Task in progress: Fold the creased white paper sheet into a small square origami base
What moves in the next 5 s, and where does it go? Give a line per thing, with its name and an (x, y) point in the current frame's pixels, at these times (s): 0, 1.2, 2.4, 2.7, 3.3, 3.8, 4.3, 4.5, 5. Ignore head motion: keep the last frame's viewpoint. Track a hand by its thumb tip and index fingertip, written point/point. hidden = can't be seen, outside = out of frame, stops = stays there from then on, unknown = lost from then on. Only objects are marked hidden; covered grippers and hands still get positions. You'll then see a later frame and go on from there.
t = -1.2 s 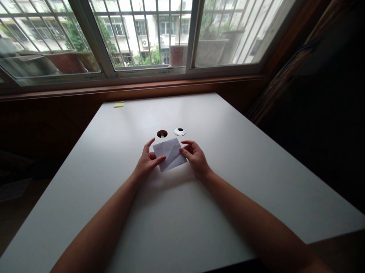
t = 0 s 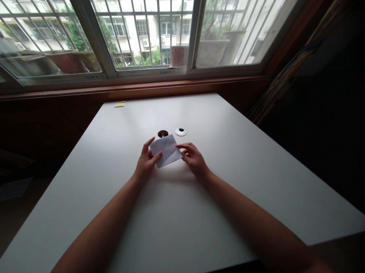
folded white paper: (166, 151) (170, 152) (175, 154) (175, 153) (174, 145) stops
left hand: (163, 153)/(154, 139) (169, 164)/(167, 154) (166, 163)/(167, 146) (165, 160)/(167, 152) (161, 154)/(161, 150) (163, 156)/(162, 152) (158, 153)/(160, 153) (159, 154)/(160, 153) (164, 159)/(157, 145)
right hand: (180, 153)/(176, 147) (177, 154)/(181, 152) (183, 149)/(186, 149) (184, 148)/(186, 148) (178, 153)/(179, 153) stops

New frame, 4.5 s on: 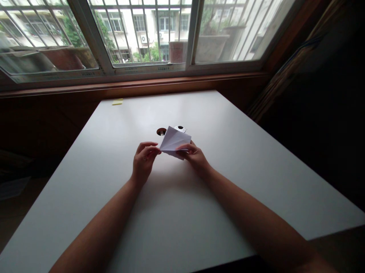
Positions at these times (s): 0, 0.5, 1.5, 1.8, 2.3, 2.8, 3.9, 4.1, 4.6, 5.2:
folded white paper: (175, 143) (174, 143) (175, 145) (176, 142) (177, 142) (176, 144) (172, 151) (172, 151) (169, 153) (169, 154)
left hand: (159, 151)/(160, 150) (165, 157)/(157, 142) (160, 154)/(163, 150) (162, 156)/(164, 152) (161, 155)/(163, 151) (166, 158)/(162, 156) (169, 161)/(155, 136) (168, 160)/(160, 138) (170, 162)/(171, 150) (172, 164)/(171, 150)
right hand: (178, 152)/(178, 150) (178, 153)/(178, 151) (178, 154)/(177, 152) (181, 150)/(181, 150) (183, 147)/(183, 149) (182, 148)/(183, 151) (180, 150)/(183, 146) (181, 150)/(183, 151) (178, 151)/(181, 156) (176, 151)/(180, 152)

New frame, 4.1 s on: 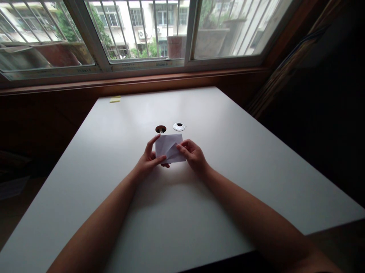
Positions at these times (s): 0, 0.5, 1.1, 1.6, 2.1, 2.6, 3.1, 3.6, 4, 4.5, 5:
folded white paper: (170, 149) (168, 151) (167, 152) (167, 149) (167, 152) (168, 155) (168, 156) (165, 153) (170, 148) (163, 151) (173, 155)
left hand: (166, 157)/(159, 136) (169, 159)/(170, 147) (170, 162)/(169, 148) (168, 158)/(163, 146) (166, 155)/(157, 137) (161, 150)/(160, 144) (159, 150)/(157, 142) (155, 148)/(153, 141) (158, 158)/(170, 148) (153, 148)/(156, 150) (160, 151)/(161, 144)
right hand: (179, 147)/(181, 149) (176, 149)/(180, 153) (175, 148)/(179, 150) (179, 146)/(179, 145) (177, 148)/(178, 152) (177, 147)/(177, 146) (177, 146)/(179, 149) (176, 149)/(180, 148) (183, 143)/(185, 143) (180, 145)/(178, 140) (180, 144)/(177, 143)

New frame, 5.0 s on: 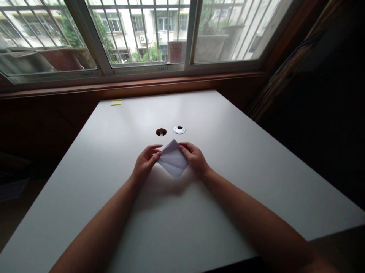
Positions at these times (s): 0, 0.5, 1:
folded white paper: (173, 159) (177, 165) (170, 153)
left hand: (160, 154)/(161, 147) (167, 160)/(165, 146) (160, 152)/(157, 145)
right hand: (180, 147)/(177, 146) (178, 151)/(176, 149) (182, 147)/(182, 139)

